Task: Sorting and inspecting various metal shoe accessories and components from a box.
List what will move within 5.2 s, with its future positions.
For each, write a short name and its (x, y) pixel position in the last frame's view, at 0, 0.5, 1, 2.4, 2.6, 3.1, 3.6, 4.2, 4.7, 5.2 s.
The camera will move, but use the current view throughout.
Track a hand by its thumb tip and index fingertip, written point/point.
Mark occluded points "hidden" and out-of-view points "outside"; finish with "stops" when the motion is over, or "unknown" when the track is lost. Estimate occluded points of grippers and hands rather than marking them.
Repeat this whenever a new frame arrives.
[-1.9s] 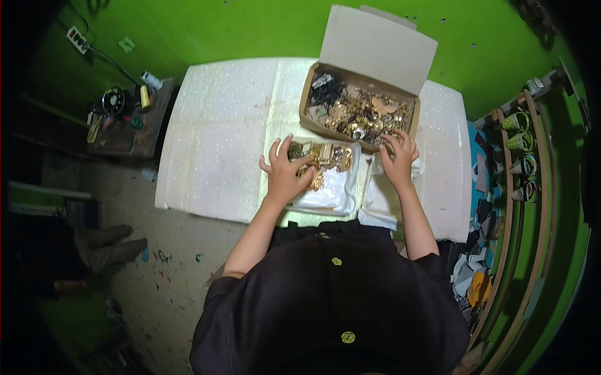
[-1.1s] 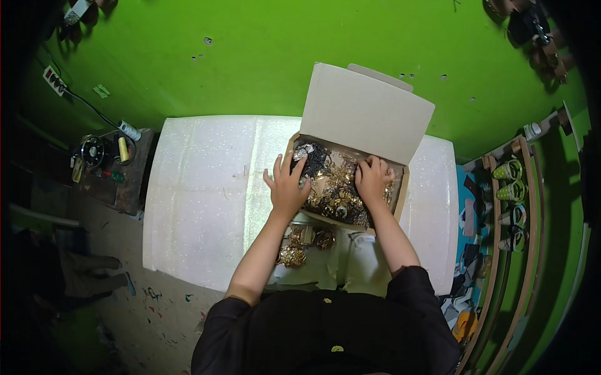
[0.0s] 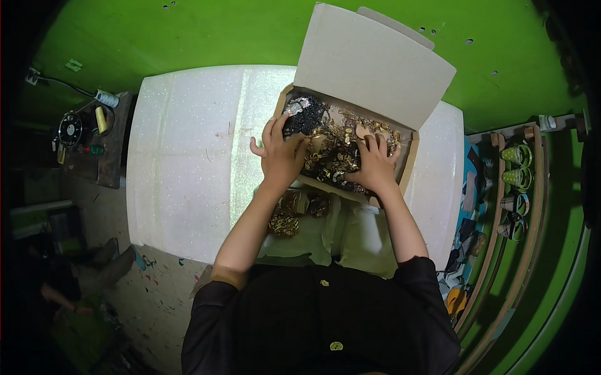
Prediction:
gold chain ornament: hidden hidden hidden hidden hidden (314, 232) (284, 245) (276, 235) (284, 221) (280, 224)
left hand: (305, 146)/(303, 141) (306, 141)/(301, 139) (308, 141)/(303, 139) (313, 191)/(309, 186) (317, 204)/(314, 196) (306, 244)/(312, 233) (278, 246)/(284, 235) (266, 232)/(269, 223) (266, 224)/(264, 219) (270, 228)/(268, 222)
right hand: (348, 177)/(362, 141) (377, 163)/(379, 159) (374, 178)/(364, 153) (412, 168)/(412, 166) (376, 205)/(381, 205) (315, 249)/(314, 256) (292, 252)/(291, 256) (288, 239)/(291, 234) (298, 227)/(301, 226) (287, 228)/(296, 217)

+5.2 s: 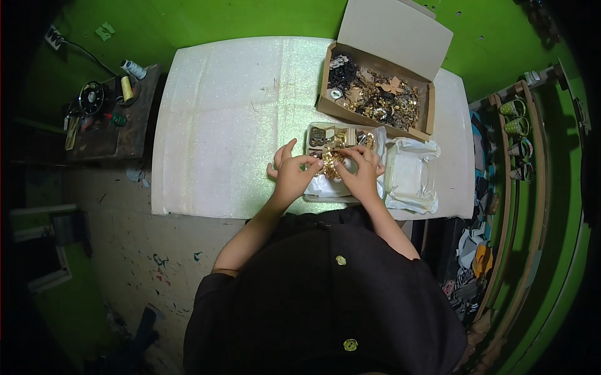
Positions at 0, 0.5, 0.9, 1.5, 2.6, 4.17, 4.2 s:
left hand: (322, 167)/(317, 164) (326, 172)/(323, 167) (317, 166)/(314, 157) (315, 166)/(313, 154) (342, 140)/(347, 118) stops
right hand: (337, 168)/(343, 158) (327, 178)/(341, 151) (334, 182)/(337, 153) (335, 178)/(337, 156) (392, 120)/(389, 103) (398, 101)/(398, 84) (394, 104)/(393, 86)

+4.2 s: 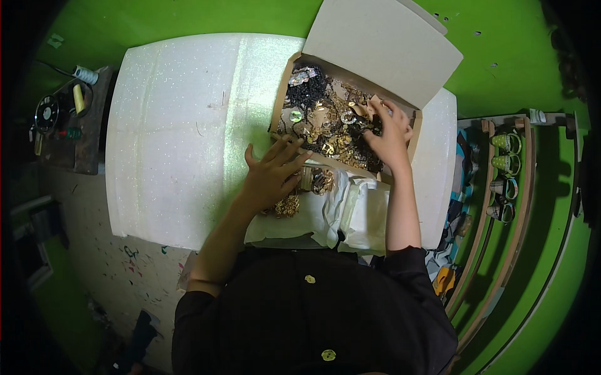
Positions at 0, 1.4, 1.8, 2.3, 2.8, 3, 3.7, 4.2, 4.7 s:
left hand: (298, 177)/(309, 154) (328, 141)/(324, 137) (309, 135)/(305, 134) (308, 139)/(303, 139) (309, 139)/(305, 139) (310, 139)/(306, 139) (311, 140)/(307, 138) (312, 139)/(309, 137) (318, 139)/(316, 134)
right hand: (369, 133)/(372, 109) (345, 125)/(343, 119) (338, 151)/(332, 138) (373, 135)/(377, 132) (343, 153)/(337, 137) (345, 153)/(341, 143) (339, 114)/(349, 93) (346, 120)/(349, 116) (362, 126)/(362, 123)

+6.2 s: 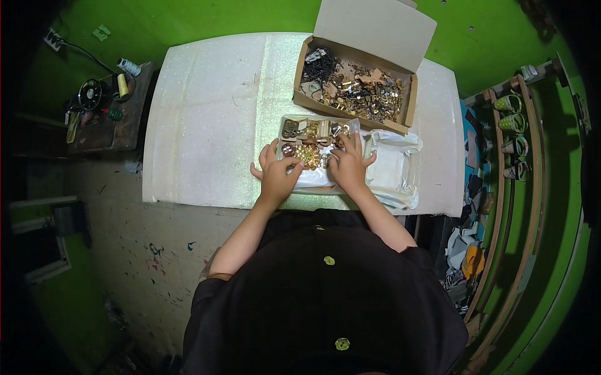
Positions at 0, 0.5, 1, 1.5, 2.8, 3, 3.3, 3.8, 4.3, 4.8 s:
left hand: (304, 167)/(301, 165) (321, 167)/(318, 162) (304, 153)/(301, 143) (299, 145)/(297, 133) (313, 124)/(313, 106) (321, 124)/(319, 106) (320, 132)/(318, 115) (334, 96)/(337, 87) (334, 96)/(336, 91) (330, 83)/(330, 82)
right hand: (334, 160)/(334, 159) (329, 166)/(330, 159) (333, 152)/(331, 146) (339, 162)/(342, 158) (359, 117)/(356, 112) (349, 116)/(344, 110) (349, 117)/(349, 111) (364, 113)/(369, 112) (372, 110)/(377, 109) unknown

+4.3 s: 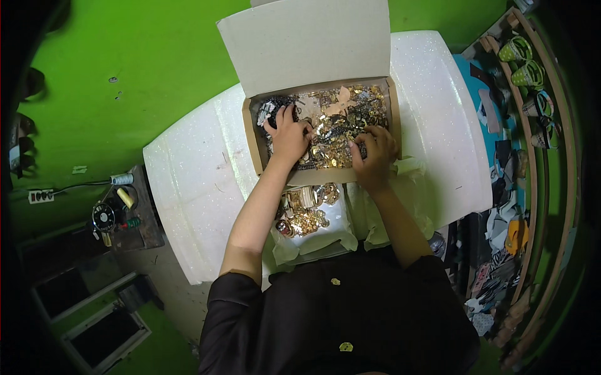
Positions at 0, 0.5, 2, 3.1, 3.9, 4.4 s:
tan leaf-shaped piece: (339, 101) (339, 101) (339, 101) (343, 102) (343, 100) (317, 105)
left hand: (310, 137)/(310, 130) (298, 128)/(298, 126) (316, 145)/(316, 139) (337, 146)/(334, 133) (343, 131)/(347, 115) (311, 127)/(308, 118)

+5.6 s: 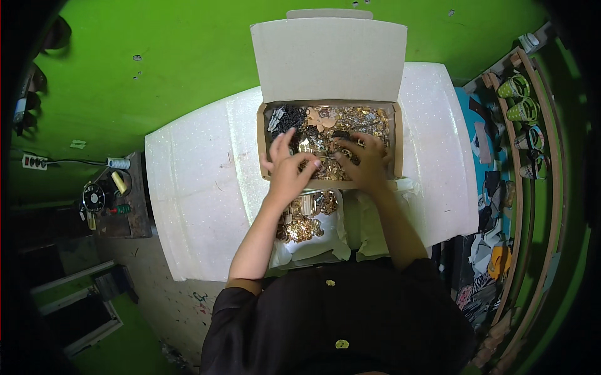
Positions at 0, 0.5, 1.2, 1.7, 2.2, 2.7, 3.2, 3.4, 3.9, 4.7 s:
left hand: (318, 165)/(314, 162) (301, 155)/(298, 152) (304, 150)/(299, 149) (304, 149)/(300, 150) (303, 148)/(299, 150) (304, 151)/(300, 152) (310, 158)/(307, 156) (307, 159)/(303, 158) (303, 155)/(297, 152) (305, 154)/(300, 154)
right hand: (339, 159)/(342, 149) (360, 156)/(366, 139) (351, 165)/(348, 132) (370, 136)/(373, 118) (363, 158)/(358, 123) (363, 167)/(348, 133) (338, 172)/(325, 138) (345, 167)/(334, 131) (347, 165)/(339, 127) (364, 146)/(364, 111)

